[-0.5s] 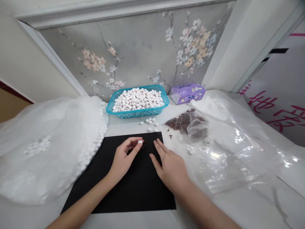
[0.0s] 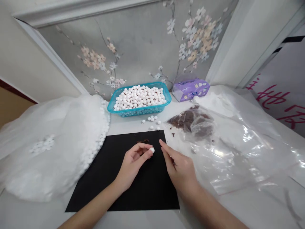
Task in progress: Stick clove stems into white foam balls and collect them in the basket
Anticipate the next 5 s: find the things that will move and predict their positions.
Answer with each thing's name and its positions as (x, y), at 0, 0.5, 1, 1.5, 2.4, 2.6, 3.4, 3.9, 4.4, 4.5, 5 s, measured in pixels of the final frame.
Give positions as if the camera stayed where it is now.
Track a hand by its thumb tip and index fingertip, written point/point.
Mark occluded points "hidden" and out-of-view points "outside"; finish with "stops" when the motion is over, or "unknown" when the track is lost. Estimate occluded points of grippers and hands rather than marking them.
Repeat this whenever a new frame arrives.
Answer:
white foam ball: (152, 150) (154, 151) (155, 155) (153, 154) (153, 154) (153, 154) (121, 82) hidden hidden hidden hidden
brown clove stem: hidden (163, 145) (159, 149) (154, 149) (153, 150) (153, 150) hidden hidden hidden hidden hidden
brown clove stem: hidden hidden hidden hidden hidden hidden hidden hidden (150, 147) (153, 151) (154, 152)
left hand: (151, 151)/(152, 150) (153, 153)/(153, 151) (155, 156)/(150, 151) (153, 154)/(148, 150) (153, 154)/(142, 158) (153, 154)/(141, 158) (124, 87)/(119, 79) (135, 141)/(139, 136) (149, 150)/(148, 148) (152, 152)/(151, 152) (151, 151)/(153, 157)
right hand: (166, 151)/(160, 141) (167, 149)/(166, 144) (164, 153)/(164, 148) (158, 159)/(160, 146) (158, 158)/(157, 154) (157, 158)/(159, 156) (158, 157)/(159, 149) (162, 153)/(161, 151) (160, 156)/(155, 148) (158, 157)/(152, 149) (161, 153)/(158, 156)

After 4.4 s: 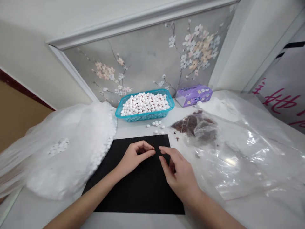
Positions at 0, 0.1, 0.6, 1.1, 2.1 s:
brown clove stem: (155, 150) (158, 153) (159, 154) (156, 155) (165, 149)
left hand: (154, 152)/(153, 151) (157, 154)/(156, 155) (156, 154)/(158, 160) (157, 154)/(153, 164) (160, 136)/(161, 134)
right hand: (164, 158)/(160, 151) (163, 159)/(157, 151) (165, 156)/(163, 159) (163, 160)/(154, 156) (169, 153)/(166, 153)

